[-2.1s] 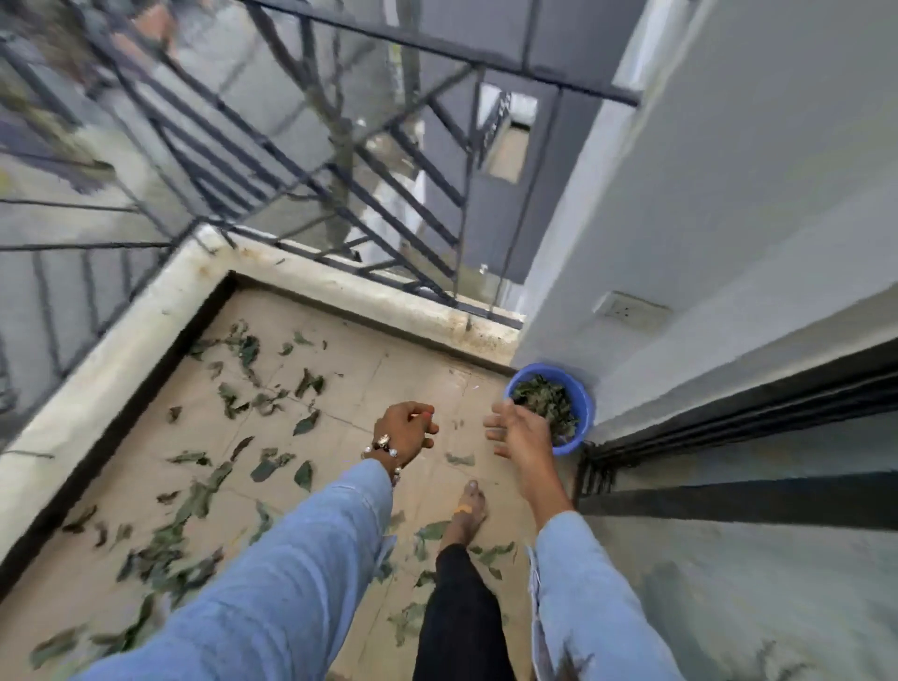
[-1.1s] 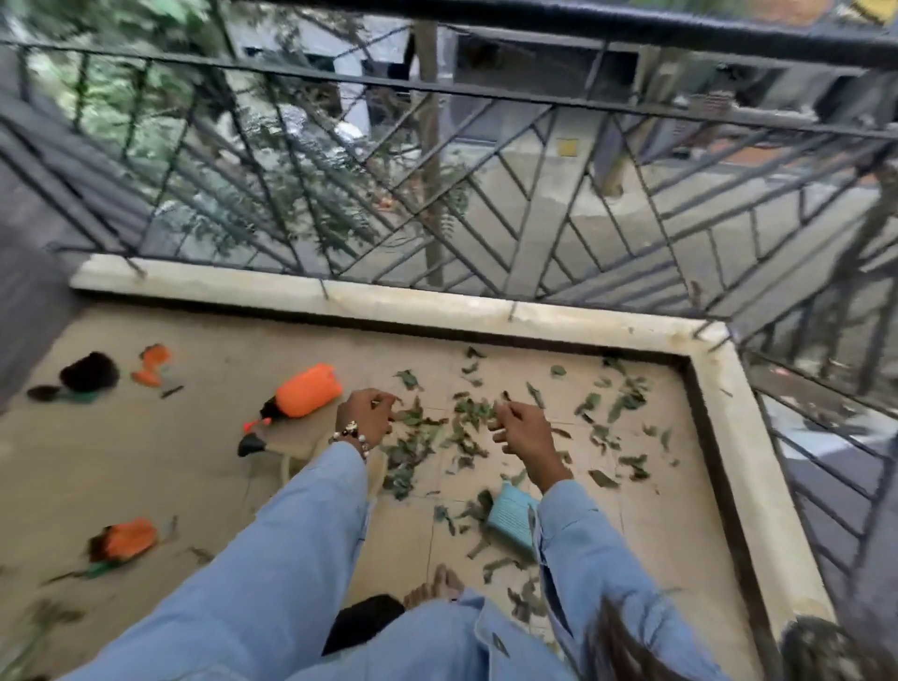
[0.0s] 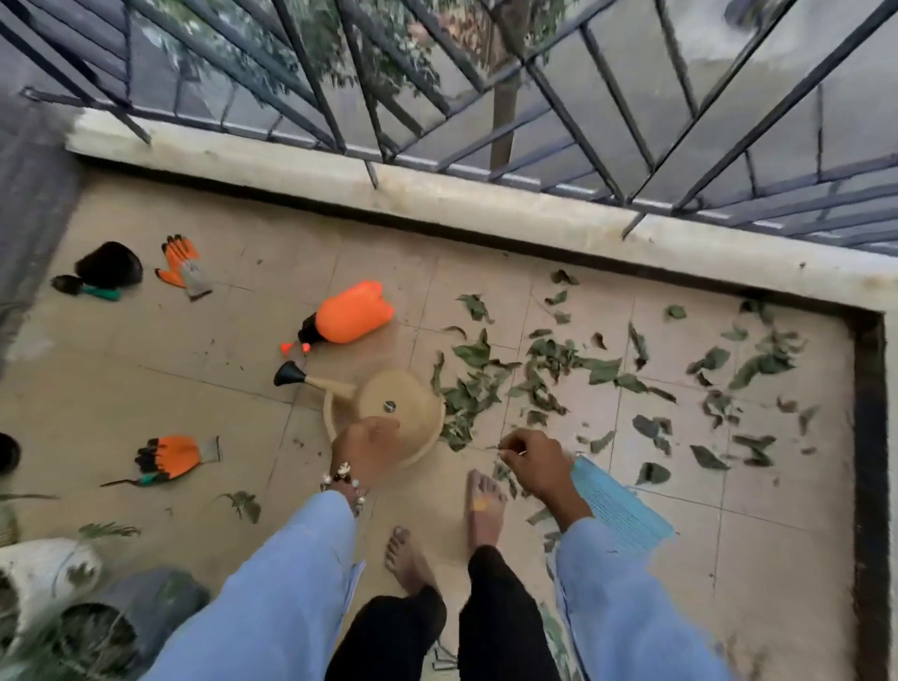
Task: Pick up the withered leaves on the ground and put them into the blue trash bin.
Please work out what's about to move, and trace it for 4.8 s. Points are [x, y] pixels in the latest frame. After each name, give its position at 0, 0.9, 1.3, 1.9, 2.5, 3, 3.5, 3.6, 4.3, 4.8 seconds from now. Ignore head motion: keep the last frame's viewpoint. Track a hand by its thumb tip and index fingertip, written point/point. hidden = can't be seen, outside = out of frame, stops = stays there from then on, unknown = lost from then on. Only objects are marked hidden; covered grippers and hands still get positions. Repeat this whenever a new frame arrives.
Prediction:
bunch of withered green leaves: [460, 421] [447, 443] [451, 454] [421, 473] [442, 451] [445, 418] [406, 367] [403, 362] [439, 366] [422, 366]
left hand: [389, 431]/[401, 429] [437, 415]/[442, 418] [454, 432]/[464, 443] [420, 453]/[424, 462] [436, 427]/[444, 440] [435, 401]/[454, 411] [409, 354]/[411, 356] [409, 350]/[410, 350] [436, 348]/[447, 353] [423, 354]/[433, 358]
right hand: [505, 453]/[500, 451] [454, 432]/[450, 426] [453, 461]/[445, 458] [444, 454]/[443, 458] [446, 443]/[442, 444] [447, 417]/[437, 417] [449, 387]/[441, 378] [439, 386]/[431, 378] [442, 362]/[443, 358] [456, 413]/[453, 409]

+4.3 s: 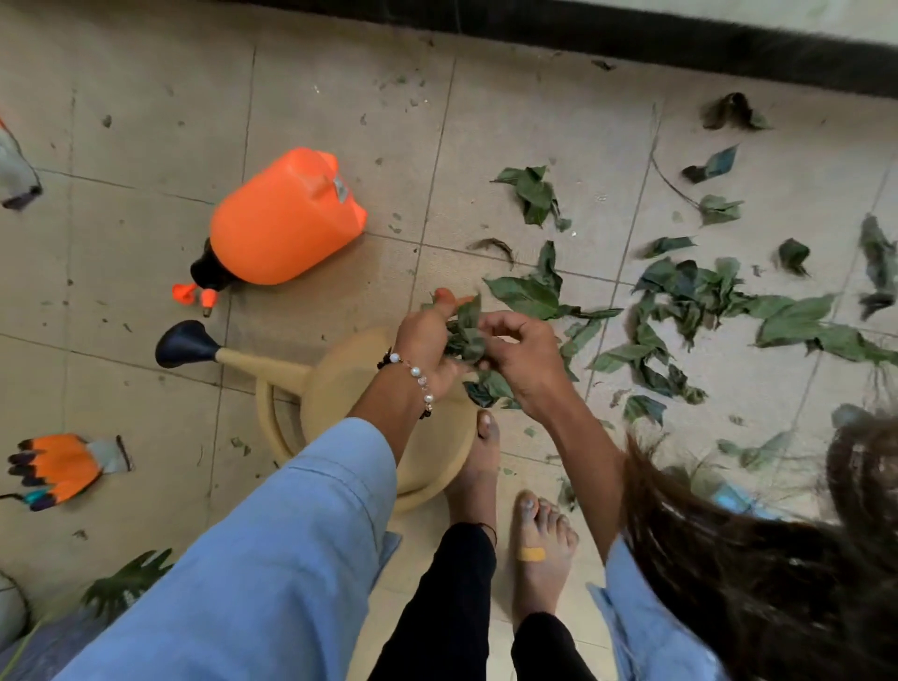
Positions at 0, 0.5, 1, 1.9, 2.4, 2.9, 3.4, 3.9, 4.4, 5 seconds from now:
bunch of withered green leaves: [463, 334] [428, 330] [452, 368] [471, 369] [510, 393] [455, 351] [464, 355] [457, 336] [414, 283] [437, 269]
left hand: [454, 299]/[478, 309] [427, 311]/[449, 319] [462, 298]/[476, 336] [484, 328]/[475, 353] [536, 340]/[519, 372] [464, 319]/[461, 329] [467, 281]/[479, 327] [454, 287]/[453, 313] [418, 244]/[412, 265] [443, 232]/[432, 249]
right hand: [469, 336]/[471, 327] [498, 412]/[491, 398] [507, 374]/[502, 370] [534, 419]/[525, 405] [511, 401]/[528, 382] [515, 394]/[503, 374] [531, 355]/[529, 341] [497, 303]/[478, 295] [508, 283]/[502, 260] [529, 198]/[521, 184]

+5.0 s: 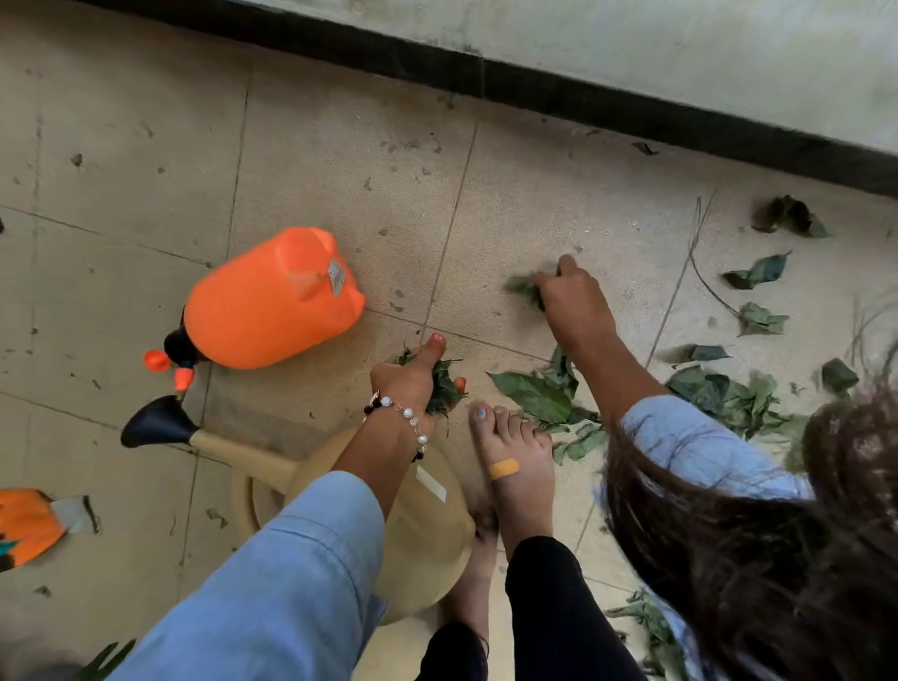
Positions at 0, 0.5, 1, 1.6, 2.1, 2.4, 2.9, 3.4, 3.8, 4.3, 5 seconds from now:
bunch of withered green leaves: [439, 385] [491, 417] [444, 436] [433, 427] [460, 422] [516, 488] [489, 514] [492, 490] [511, 494] [515, 509] hidden
left hand: [449, 341]/[435, 361] [503, 349]/[509, 384] [460, 397]/[457, 419] [453, 398]/[453, 405] [485, 379]/[476, 399] [538, 402]/[535, 445] [515, 487]/[510, 493] [502, 468]/[508, 463] [521, 472]/[527, 471] [528, 485]/[532, 482] unknown
right hand: [548, 294]/[539, 272] [504, 411]/[489, 394] [557, 391]/[547, 382] [552, 348]/[554, 295] [546, 368]/[558, 351] [516, 489]/[497, 493] [590, 477]/[614, 440] [560, 450]/[550, 434] [564, 471]/[581, 424] [596, 481]/[604, 472] unknown

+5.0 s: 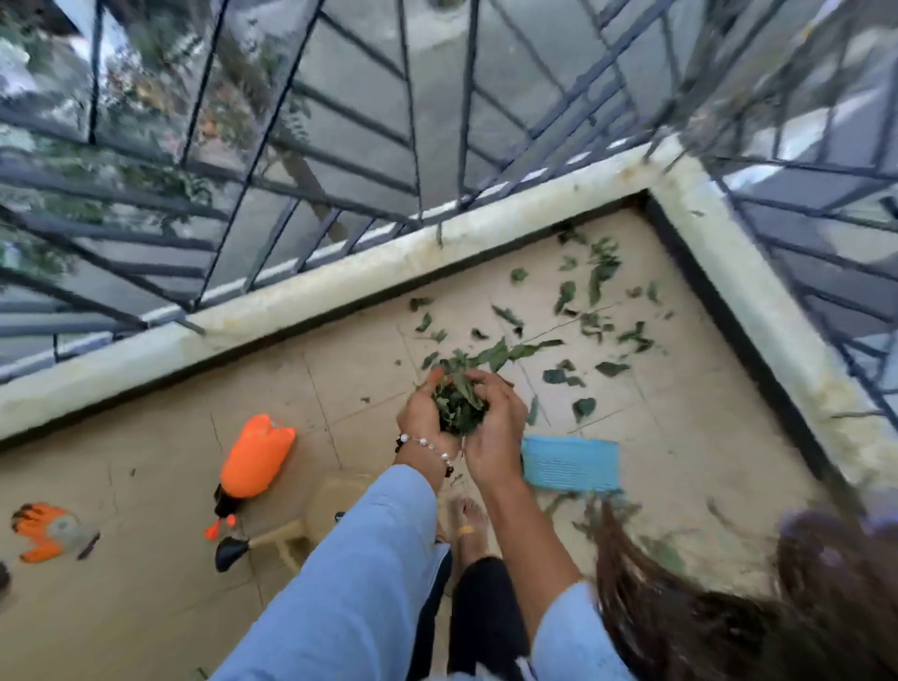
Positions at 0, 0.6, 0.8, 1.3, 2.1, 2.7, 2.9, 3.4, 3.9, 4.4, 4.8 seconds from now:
bunch of withered green leaves: [457, 397] [873, 661] outside outside outside outside outside outside outside hidden hidden
bunch of withered green leaves: hidden hidden hidden hidden hidden hidden hidden hidden [538, 510] [538, 510] [507, 491]
left hand: [448, 373]/[461, 378] [892, 631]/outside outside outside outside outside outside outside [652, 607]/[662, 613] [486, 515]/[497, 514] [513, 486]/[513, 489]
right hand: [475, 393]/[465, 378] outside outside outside outside outside outside outside outside [526, 538]/[523, 529] [491, 509]/[491, 499]

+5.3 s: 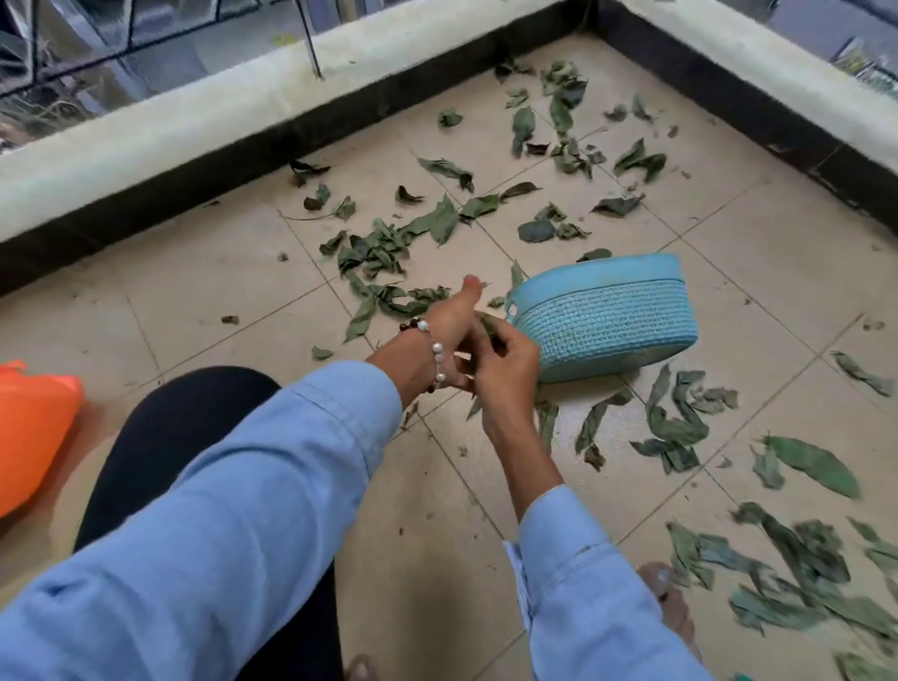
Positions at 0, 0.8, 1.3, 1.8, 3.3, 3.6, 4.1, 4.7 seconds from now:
bunch of withered green leaves: [477, 351] [346, 357] [404, 365] [402, 360] [422, 349] [449, 347] [456, 366] [496, 402]
left hand: [474, 286]/[486, 330] [358, 291]/[352, 312] [432, 302]/[428, 324] [420, 300]/[423, 326] [409, 326]/[429, 318] [438, 330]/[455, 324] [464, 310]/[475, 346] [502, 363]/[500, 384]
right hand: [462, 326]/[451, 323] [385, 469]/[380, 454] [455, 497]/[452, 473] [475, 404]/[471, 376] [488, 430]/[477, 416] [497, 390]/[489, 377] [489, 378]/[487, 365] [540, 399]/[539, 384]

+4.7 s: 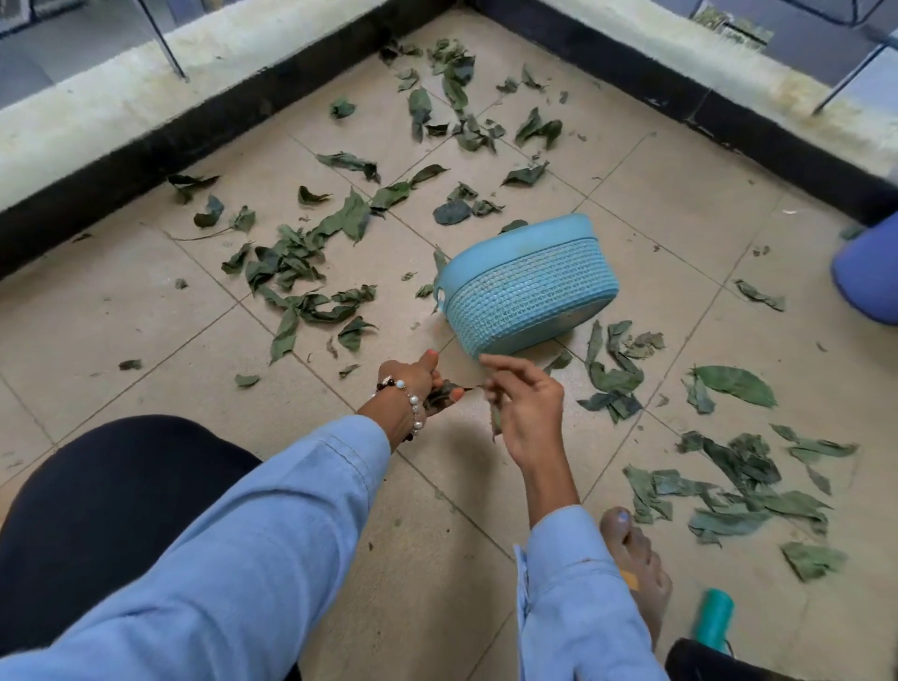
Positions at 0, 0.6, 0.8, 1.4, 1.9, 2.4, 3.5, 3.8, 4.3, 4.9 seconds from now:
bunch of withered green leaves: [441, 392] [467, 407] [481, 411] [491, 416] [498, 406] [536, 412] [541, 417] [573, 421] [573, 429] [580, 447]
left hand: [441, 351]/[442, 373] [484, 384]/[480, 388] [481, 378]/[490, 383] [501, 377]/[508, 394] [509, 366]/[507, 390] [531, 361]/[571, 404] [541, 364]/[554, 396] [582, 345]/[586, 388] [593, 391]/[584, 409] [605, 399]/[603, 421]
right hand: [484, 380]/[480, 365] [496, 389]/[507, 374] [482, 391]/[483, 381] [535, 422]/[526, 389] [537, 444]/[534, 429] [542, 405]/[533, 392] [598, 408]/[600, 395] [576, 396]/[575, 382] [655, 510]/[652, 482] [610, 444]/[609, 430]

